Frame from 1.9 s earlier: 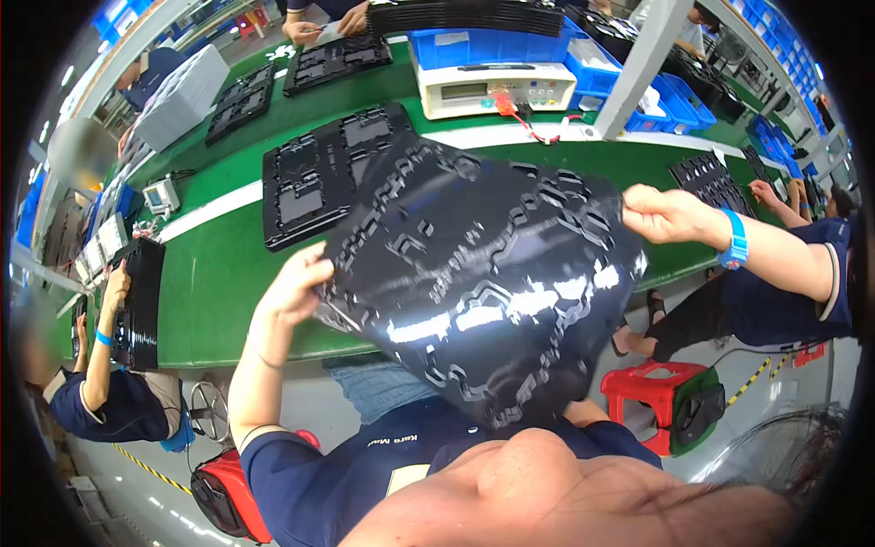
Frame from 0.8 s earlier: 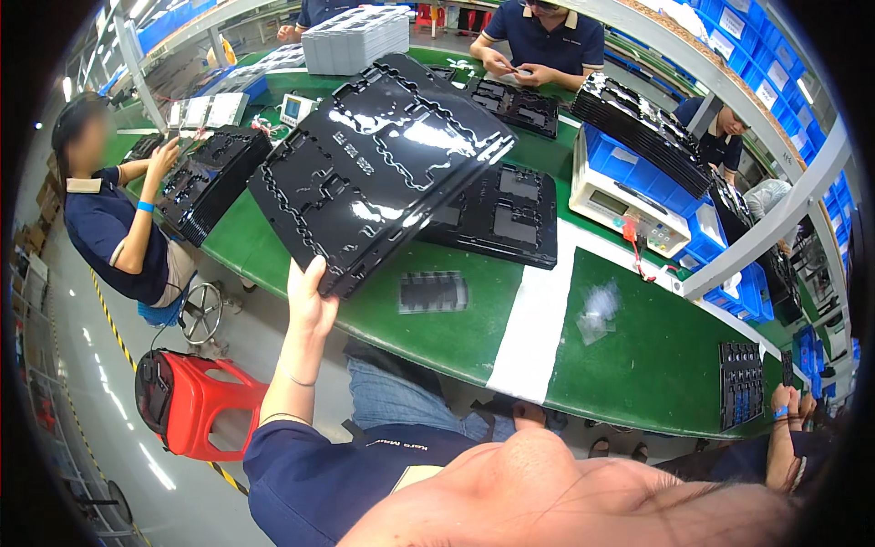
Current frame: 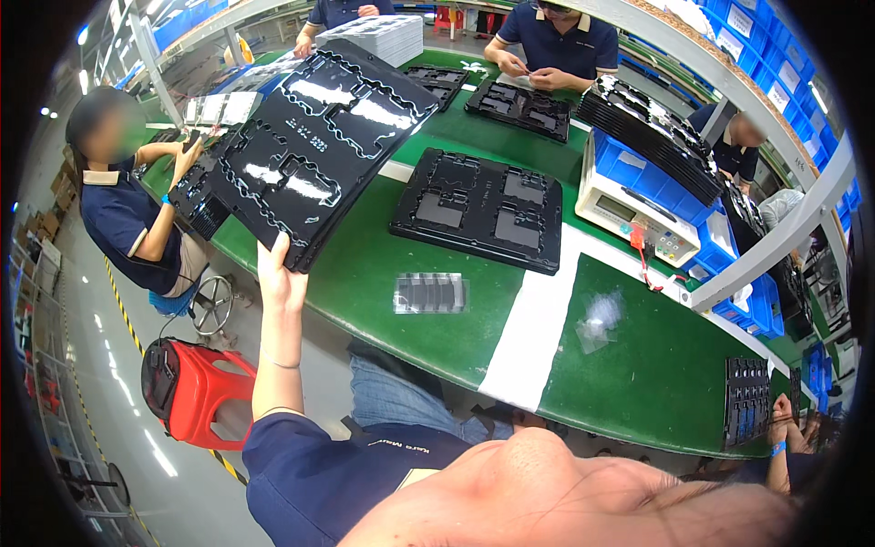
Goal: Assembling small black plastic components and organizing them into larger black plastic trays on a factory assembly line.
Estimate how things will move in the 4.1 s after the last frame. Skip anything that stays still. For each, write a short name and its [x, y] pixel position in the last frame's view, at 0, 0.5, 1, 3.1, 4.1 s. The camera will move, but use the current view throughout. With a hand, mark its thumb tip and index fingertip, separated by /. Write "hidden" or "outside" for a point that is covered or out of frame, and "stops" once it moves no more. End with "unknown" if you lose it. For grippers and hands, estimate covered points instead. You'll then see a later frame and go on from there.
stack of empty glossy black trays: [321, 148] [334, 149] [509, 271] outside hidden
left hand: [284, 231]/[276, 206] [287, 233]/[282, 208] [390, 318]/[388, 255] outside [399, 375]/[411, 356]
right hand: [512, 415]/[525, 402] [487, 443]/[484, 433] [600, 367]/[632, 310] [551, 378]/[552, 376] [525, 418]/[537, 404]

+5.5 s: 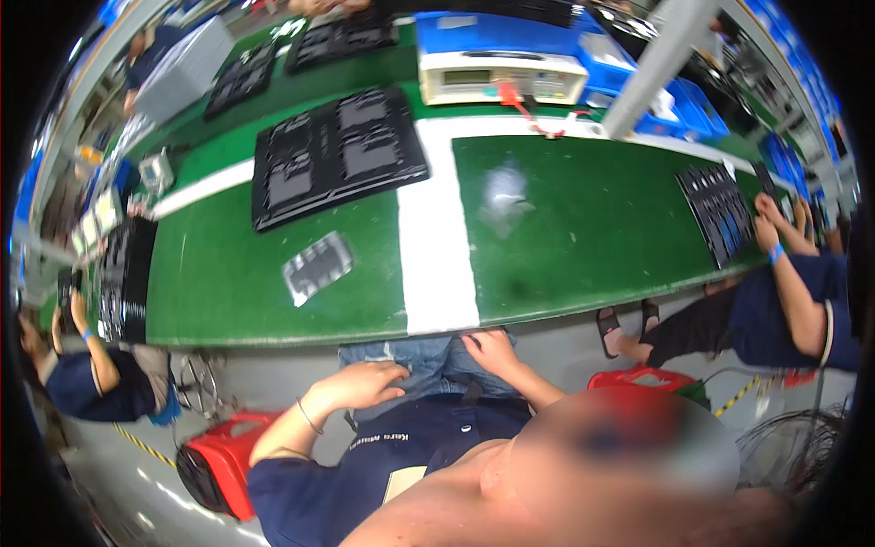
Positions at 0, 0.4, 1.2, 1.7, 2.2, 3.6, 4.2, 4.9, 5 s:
single clear strip with black stickers: hidden hidden hidden [331, 253] [403, 277] [411, 273] [411, 273] hidden hidden
black L-shaped battery: [369, 156] [369, 156] [369, 156] [369, 156] [369, 156] [373, 160] [395, 214] [421, 264] [420, 268]
left hand: [401, 395]/[404, 378] [328, 296]/[320, 257] [302, 255]/[299, 246] [321, 254]/[316, 250] [406, 269]/[408, 259] [362, 171]/[346, 143] [381, 198]/[377, 184] [418, 263]/[422, 282] [418, 262]/[421, 281]
right hand: [465, 340]/[464, 336] [470, 393]/[461, 387] [443, 255]/[430, 246] [458, 273]/[446, 256] [442, 280]/[433, 270] [487, 186]/[497, 172] [427, 213]/[423, 191] [419, 229]/[424, 251] [418, 233]/[431, 255]

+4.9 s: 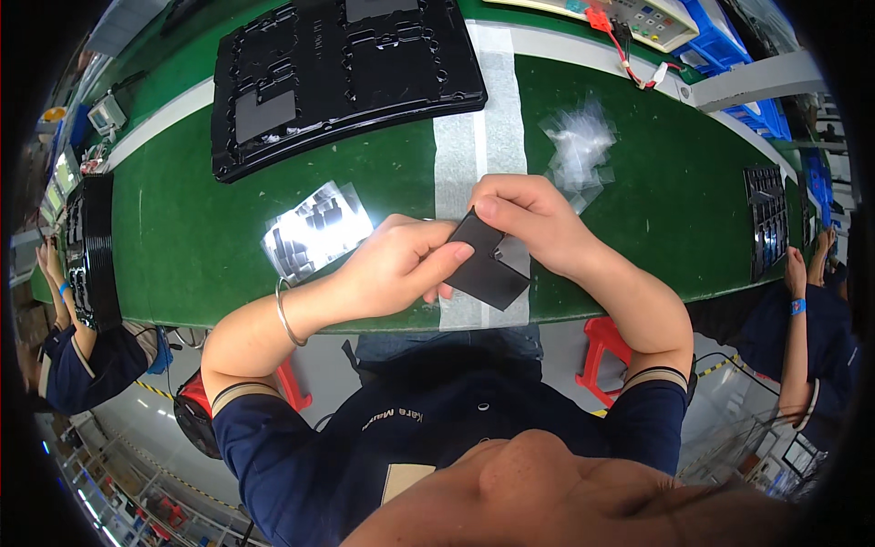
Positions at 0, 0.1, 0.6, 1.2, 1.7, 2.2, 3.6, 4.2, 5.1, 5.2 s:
left hand: [468, 247]/[466, 266] [469, 246]/[465, 264] [468, 245]/[463, 267] [467, 254]/[476, 279] [466, 248]/[462, 261] [470, 251]/[470, 266] [465, 248]/[464, 265] [470, 253]/[454, 267] [467, 255]/[452, 286] [467, 259]/[452, 292]
right hand: [477, 200]/[476, 227] [474, 204]/[485, 233] [492, 207]/[475, 213] [514, 240]/[467, 206] [493, 202]/[491, 214] [490, 220]/[495, 214] [488, 227]/[491, 221] [474, 210]/[476, 225] [511, 240]/[463, 199] [506, 248]/[460, 206]

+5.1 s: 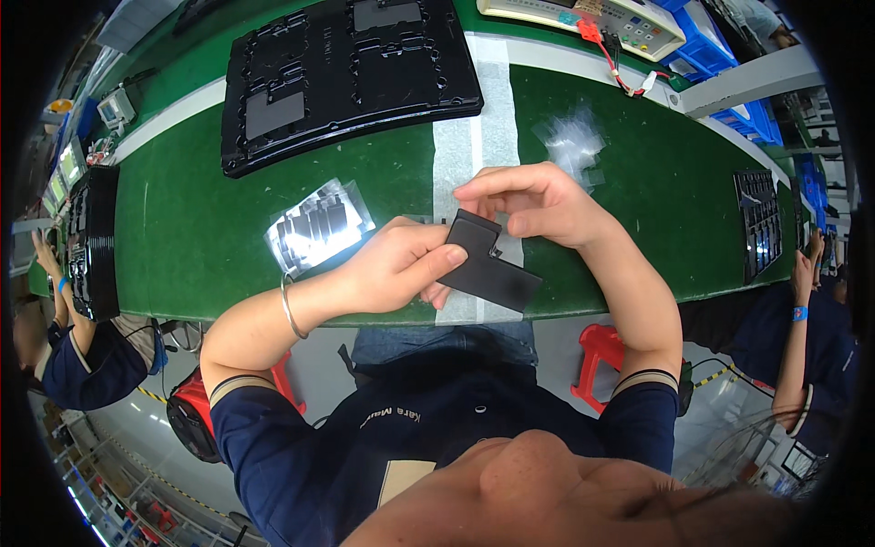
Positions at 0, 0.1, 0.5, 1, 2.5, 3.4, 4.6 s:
single clear strip with black stickers: hidden hidden [472, 259] [472, 259] [472, 259] [429, 224] [441, 225]
black L-shaped battery: [485, 268] [485, 271] [490, 284] [476, 226] [469, 218] [538, 224] [522, 255]
left hand: [463, 248]/[449, 279] [463, 251]/[448, 285] [469, 259]/[468, 292] [452, 222]/[460, 242] [445, 211]/[455, 238] [424, 307]/[447, 254] [426, 306]/[447, 262]
right hand: [505, 232]/[460, 194] [500, 239]/[456, 200] [509, 253]/[464, 216] [496, 210]/[471, 161] [485, 233]/[462, 176] [553, 259]/[549, 241] [529, 302]/[503, 238]

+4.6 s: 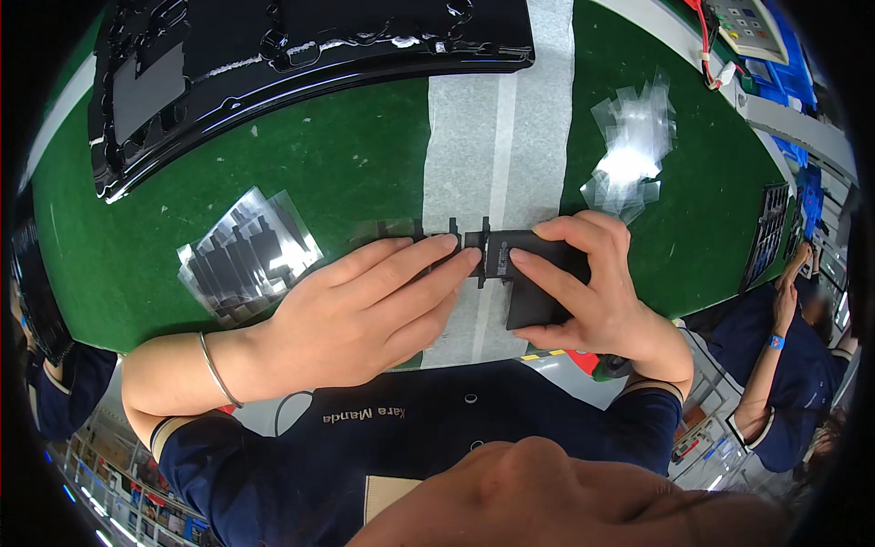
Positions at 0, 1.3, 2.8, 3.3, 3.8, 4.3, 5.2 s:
single clear strip with black stickers: [431, 235] [427, 240] [494, 274] [542, 257] [515, 270] stops
black L-shaped battery: [536, 275] [534, 277] [463, 361] [459, 369] [468, 378] [529, 395] [467, 366]
left hand: [409, 339]/[437, 288] [404, 342]/[434, 295] [457, 361]/[410, 311] [448, 369]/[426, 352] [466, 388]/[444, 377] [510, 404]/[510, 415] [460, 372]/[448, 303]
right hand: [533, 327]/[518, 258] [532, 330]/[521, 261] [489, 352]/[508, 320] [565, 289]/[567, 296] [492, 364]/[501, 347] [505, 375]/[524, 377] [498, 364]/[519, 350]

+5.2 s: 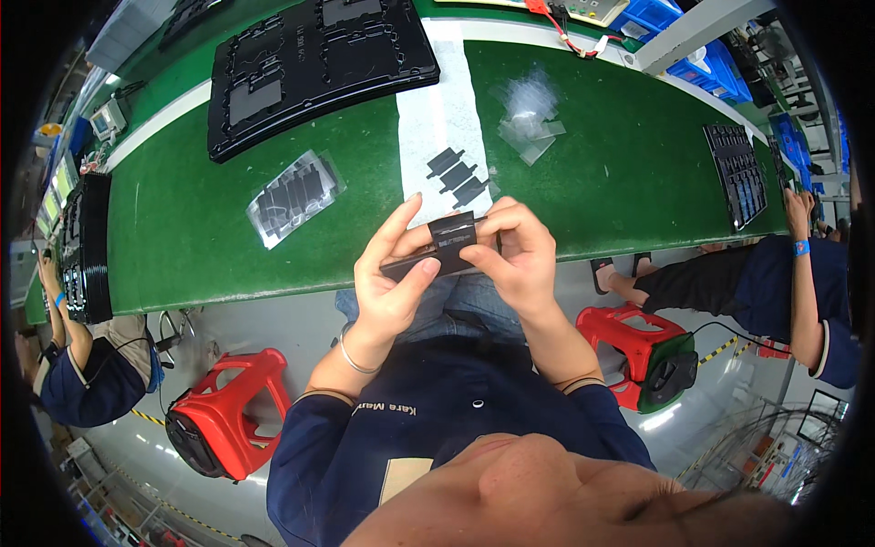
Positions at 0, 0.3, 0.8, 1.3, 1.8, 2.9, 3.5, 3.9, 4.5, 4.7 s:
black L-shaped battery: [437, 254] [445, 258] [455, 252] [457, 264] [441, 255] [436, 247] [440, 236] [434, 239] [421, 248] [440, 209]
left hand: [434, 265]/[411, 194] [442, 271]/[419, 206] [453, 274]/[424, 216] [438, 275]/[412, 191] [435, 266]/[449, 244] [432, 252]/[445, 236] [435, 240]/[446, 212] [425, 243]/[449, 223] [416, 250]/[433, 227] [419, 222]/[402, 206]
right hand: [462, 252]/[474, 235] [469, 245]/[478, 224] [458, 300]/[477, 205] [482, 248]/[495, 240] [464, 250]/[473, 223] [490, 218]/[493, 230] [498, 186]/[474, 205] [502, 187]/[480, 212] [453, 227]/[468, 223] [466, 227]/[477, 213]

